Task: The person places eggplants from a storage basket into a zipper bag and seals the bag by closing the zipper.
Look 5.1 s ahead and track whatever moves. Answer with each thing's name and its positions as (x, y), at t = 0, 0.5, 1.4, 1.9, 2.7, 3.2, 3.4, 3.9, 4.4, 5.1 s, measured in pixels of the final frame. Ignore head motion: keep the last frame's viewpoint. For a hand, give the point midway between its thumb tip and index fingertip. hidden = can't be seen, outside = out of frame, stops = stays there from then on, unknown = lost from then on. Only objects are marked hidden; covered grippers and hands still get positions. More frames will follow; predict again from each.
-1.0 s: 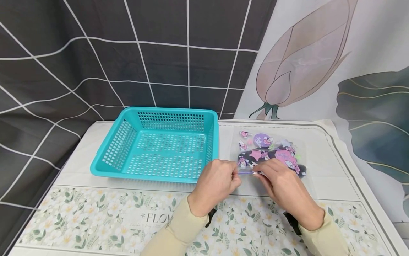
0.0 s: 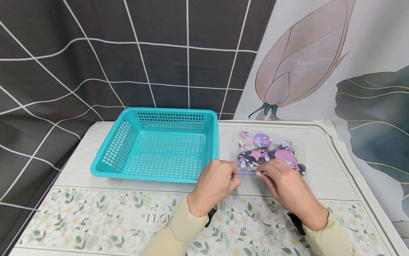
right hand: (260, 174) (262, 174) (265, 173) (266, 173) (270, 174) (272, 173) (272, 173) (274, 173) (276, 174) (280, 173)

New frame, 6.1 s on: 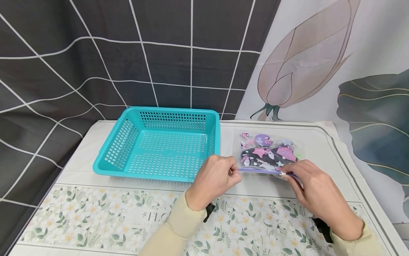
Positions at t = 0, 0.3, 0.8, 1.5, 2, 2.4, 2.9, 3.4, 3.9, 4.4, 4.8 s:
left hand: (236, 176) (234, 175) (236, 171) (240, 173) (236, 177) (236, 177) (235, 173) (235, 172) (234, 171) (233, 169) (231, 169)
right hand: (286, 174) (286, 174) (283, 174) (284, 176) (285, 176) (286, 177) (284, 175) (289, 182) (288, 190) (285, 199) (294, 191)

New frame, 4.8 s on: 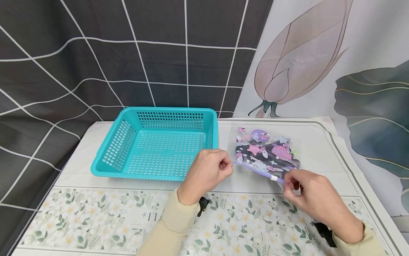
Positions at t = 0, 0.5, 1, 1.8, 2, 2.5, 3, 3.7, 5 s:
right hand: (292, 188) (293, 178) (289, 175) (287, 175) (284, 175) (271, 182) (268, 184) (274, 178) (286, 177)

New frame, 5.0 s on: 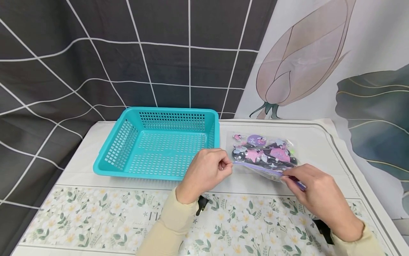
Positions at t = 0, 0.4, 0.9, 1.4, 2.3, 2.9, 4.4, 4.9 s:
left hand: (229, 168) (229, 168) (229, 168) (229, 168) (228, 168) (228, 168) (231, 171) (230, 189)
right hand: (287, 178) (289, 179) (294, 180) (298, 179) (309, 182) (314, 183) (330, 181) (308, 185)

